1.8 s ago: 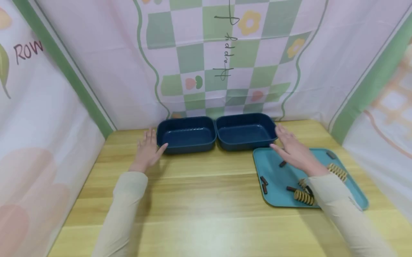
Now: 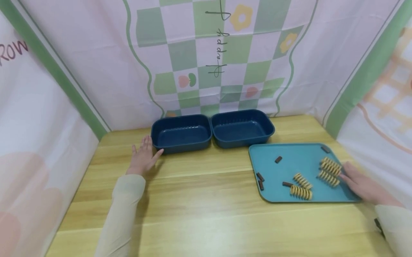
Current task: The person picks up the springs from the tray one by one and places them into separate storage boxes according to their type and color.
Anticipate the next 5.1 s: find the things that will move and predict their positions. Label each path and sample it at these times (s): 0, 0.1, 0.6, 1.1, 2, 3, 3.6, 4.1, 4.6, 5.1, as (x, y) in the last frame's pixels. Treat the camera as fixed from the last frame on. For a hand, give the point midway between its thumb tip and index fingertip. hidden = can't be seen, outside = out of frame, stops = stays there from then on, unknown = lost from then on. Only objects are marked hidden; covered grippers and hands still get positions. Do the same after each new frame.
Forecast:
teal plastic tray: (303, 172) (303, 172) (300, 172) (286, 174) (265, 176) (244, 179) (235, 181) (230, 181) stops

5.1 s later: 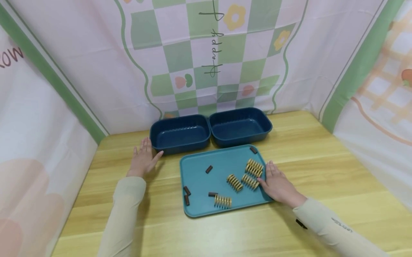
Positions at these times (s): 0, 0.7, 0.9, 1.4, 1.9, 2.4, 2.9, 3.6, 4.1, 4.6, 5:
yellow coil spring: (255, 165) (255, 165) (255, 165) (252, 159) (253, 159) (249, 155) (232, 145) (225, 121) (218, 119) (220, 128) (220, 130)

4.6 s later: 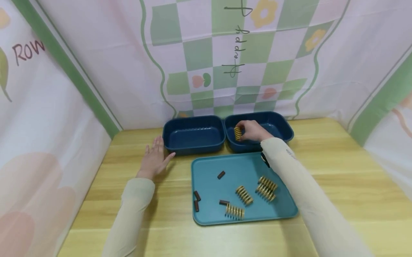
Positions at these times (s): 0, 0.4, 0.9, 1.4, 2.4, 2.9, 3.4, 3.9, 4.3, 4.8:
right hand: (245, 133) (245, 135) (244, 136) (247, 133) (267, 167) (271, 178) (274, 181) (272, 182) (274, 183) (271, 180)

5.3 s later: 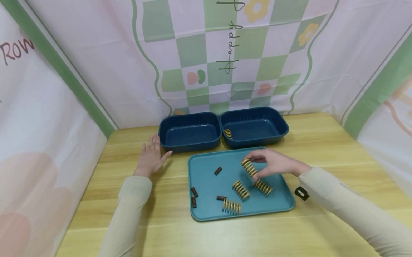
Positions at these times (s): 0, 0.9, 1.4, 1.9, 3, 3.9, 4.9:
yellow coil spring: (250, 169) (247, 156) (241, 140) (236, 130) (234, 133) stops
right hand: (256, 169) (254, 156) (247, 140) (242, 131) (241, 134) (250, 132) (266, 181)

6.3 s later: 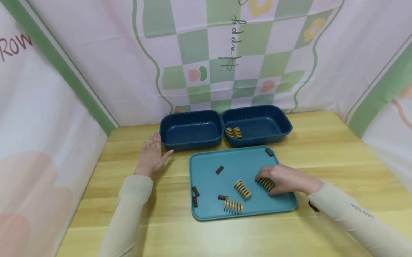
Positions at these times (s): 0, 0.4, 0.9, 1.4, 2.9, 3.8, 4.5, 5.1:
yellow coil spring: (267, 184) (262, 179) (254, 167) (259, 161) (245, 124) (243, 131) stops
right hand: (271, 186) (265, 181) (260, 167) (267, 159) (249, 125) (249, 132) (250, 129) (252, 135)

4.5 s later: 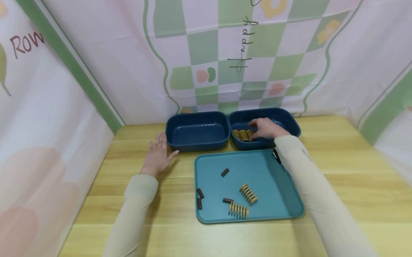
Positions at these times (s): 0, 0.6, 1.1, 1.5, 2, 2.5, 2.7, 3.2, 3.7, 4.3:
yellow coil spring: (248, 193) (248, 193) (248, 193) (248, 193) (248, 194) (248, 195) (248, 194) (249, 196) (240, 185) (244, 179)
right hand: (257, 132) (260, 139) (258, 169) (257, 189) (255, 196) (254, 196) (254, 196) (253, 198) (245, 187) (250, 179)

